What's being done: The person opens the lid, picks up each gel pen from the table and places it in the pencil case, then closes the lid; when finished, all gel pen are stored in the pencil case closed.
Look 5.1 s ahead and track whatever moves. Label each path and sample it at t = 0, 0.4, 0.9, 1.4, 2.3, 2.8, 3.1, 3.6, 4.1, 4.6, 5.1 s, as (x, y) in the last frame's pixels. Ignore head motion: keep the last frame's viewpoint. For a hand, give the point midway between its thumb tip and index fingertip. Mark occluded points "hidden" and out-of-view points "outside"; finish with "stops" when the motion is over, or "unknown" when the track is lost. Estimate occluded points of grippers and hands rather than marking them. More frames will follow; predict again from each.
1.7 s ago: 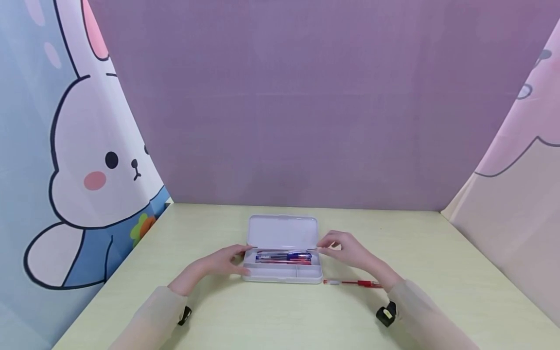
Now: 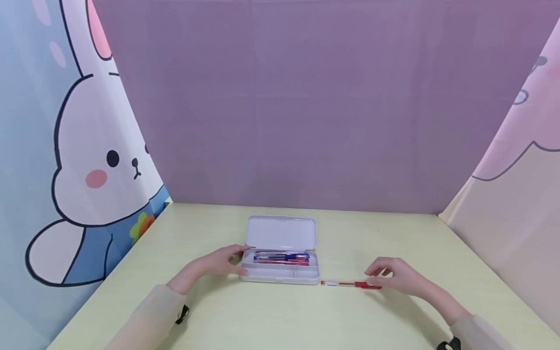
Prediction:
red gel pen: (352, 284) (352, 284) (351, 278) (351, 280) (336, 257) (316, 252) (305, 252) (290, 253) (283, 256) (282, 259) (282, 261)
right hand: (367, 278) (371, 286) (370, 287) (372, 283) (356, 260) (335, 253) (324, 250) (307, 251) (298, 254) (296, 259) (297, 259)

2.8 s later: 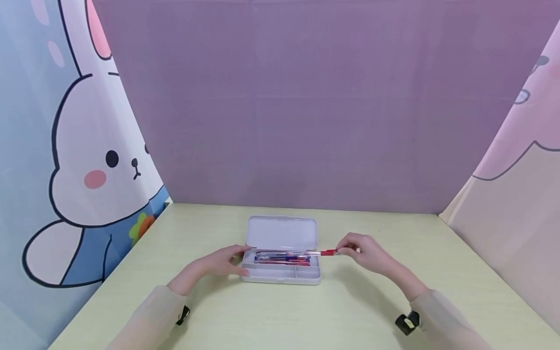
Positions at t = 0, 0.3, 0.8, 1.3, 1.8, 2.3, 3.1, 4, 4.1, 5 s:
red gel pen: (317, 253) (306, 252) (291, 254) (284, 257) (283, 260) (283, 262) (282, 261) (282, 261) (282, 261) hidden
right hand: (337, 254) (325, 251) (308, 251) (299, 254) (297, 260) (298, 260) (304, 228) (309, 228) (310, 231) (308, 261)

